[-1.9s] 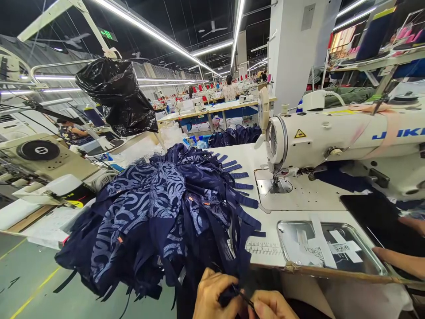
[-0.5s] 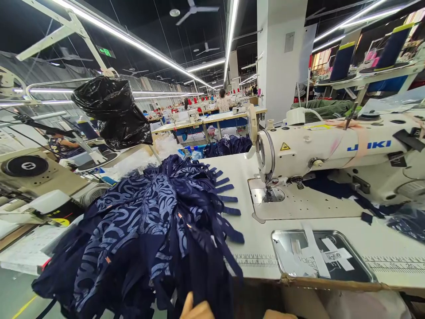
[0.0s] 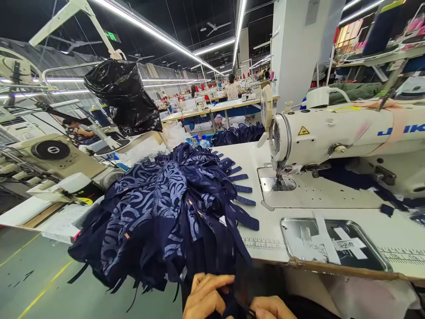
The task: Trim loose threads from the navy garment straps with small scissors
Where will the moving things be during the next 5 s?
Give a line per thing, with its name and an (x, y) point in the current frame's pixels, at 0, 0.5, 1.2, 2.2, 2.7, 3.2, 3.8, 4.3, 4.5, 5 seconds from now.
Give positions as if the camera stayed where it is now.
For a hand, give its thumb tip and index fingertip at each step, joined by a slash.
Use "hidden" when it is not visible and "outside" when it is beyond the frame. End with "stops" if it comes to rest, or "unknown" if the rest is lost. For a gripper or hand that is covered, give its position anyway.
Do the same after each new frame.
small black thread scissors: hidden hidden (260, 282) (284, 280) (261, 275) (260, 271) (274, 257) (253, 250) (252, 250) (273, 251)

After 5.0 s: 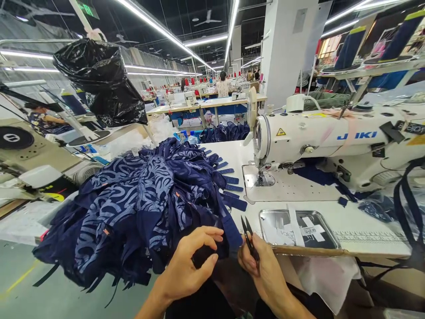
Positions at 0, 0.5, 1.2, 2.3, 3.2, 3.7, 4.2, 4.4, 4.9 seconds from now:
small black thread scissors: (250, 239) (264, 258) (222, 256) hidden (186, 179) (213, 203) (194, 176) (184, 175) (213, 178)
bundle of navy patterned garments with straps: (139, 213) (139, 213) (139, 213) (139, 213) (155, 219) (172, 212) (172, 194) (162, 187) (163, 189)
left hand: (211, 253)/(215, 252) (230, 196)/(229, 199) (203, 257)/(211, 263) (120, 287)/(118, 270) unknown
right hand: (252, 233)/(245, 258) (267, 254)/(252, 267) (228, 258)/(235, 279) unknown

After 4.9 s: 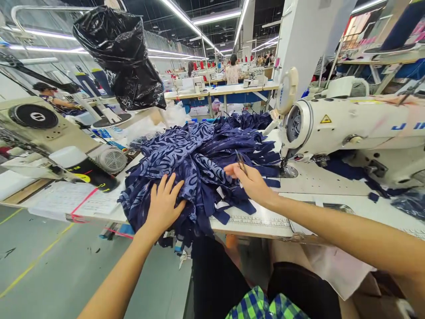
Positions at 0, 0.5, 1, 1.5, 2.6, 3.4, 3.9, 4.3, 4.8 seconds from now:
small black thread scissors: (241, 164) (260, 213) (280, 269) hidden (248, 273) (262, 275) (253, 254) (254, 259) (264, 252)
bundle of navy patterned garments with straps: (193, 173) (209, 177) stops
left hand: (181, 197)/(181, 182) (215, 212)/(214, 209) (207, 207)/(210, 205) (224, 242)/(233, 244) (221, 261)/(220, 257) (240, 251)/(243, 248) (235, 261)/(243, 261) (240, 262)/(245, 264) (242, 307)/(240, 292)
right hand: (234, 166)/(227, 172) (296, 252)/(276, 243) (295, 283)/(273, 267) unknown

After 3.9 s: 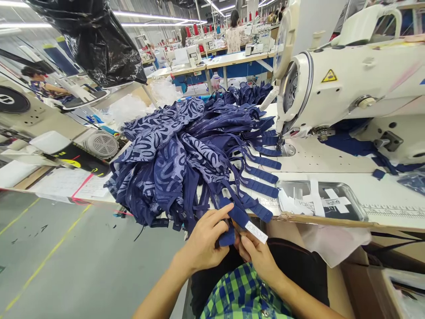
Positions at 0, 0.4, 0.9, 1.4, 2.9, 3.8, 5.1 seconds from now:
small black thread scissors: (239, 232) (239, 236) (247, 231) (266, 239) (256, 239) (249, 216) (251, 237)
left hand: (219, 239)/(225, 239) (221, 241)/(225, 242) (210, 284)/(214, 269) (236, 216)/(243, 208) (241, 213)/(245, 205) (213, 217)/(225, 207) (227, 216)/(233, 220)
right hand: (243, 237)/(238, 246) (245, 242)/(238, 253) (252, 232)/(244, 248) (268, 237)/(255, 246) (259, 240)/(250, 251) (254, 209)/(240, 221) (258, 242)/(243, 250)

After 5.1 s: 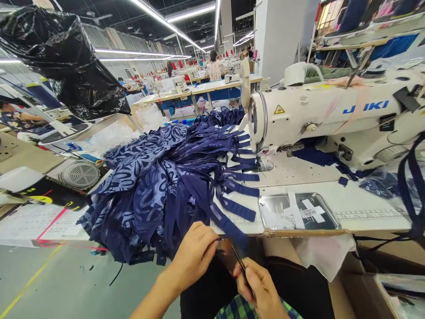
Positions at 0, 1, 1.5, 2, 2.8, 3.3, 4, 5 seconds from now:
small black thread scissors: (240, 263) hidden hidden (231, 292) (248, 296) (261, 293) (257, 283) (216, 268)
left hand: (214, 243)/(220, 246) (215, 268)/(217, 233) (231, 259)/(239, 229) (184, 312)/(187, 305) (220, 306)/(230, 299) (223, 294)/(235, 280) (205, 206)/(210, 196) (204, 218)/(202, 207)

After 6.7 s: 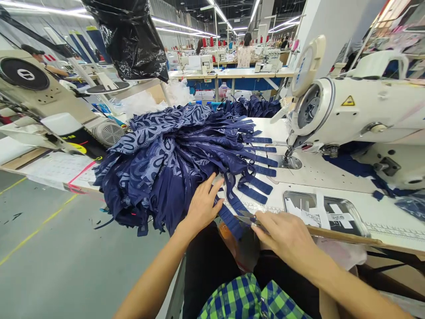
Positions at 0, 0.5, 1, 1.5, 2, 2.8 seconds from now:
small black thread scissors: (248, 220) (246, 203) (254, 189) (254, 184) (266, 161) (264, 156)
left hand: (220, 198)/(223, 182) (218, 199)/(231, 195) (216, 198)/(229, 194) (215, 197)/(229, 194) stops
right hand: (256, 226)/(260, 228) (251, 206)/(259, 210) (259, 192)/(266, 196) (264, 185)/(265, 189) (267, 176)/(270, 178) (267, 166)/(269, 168)

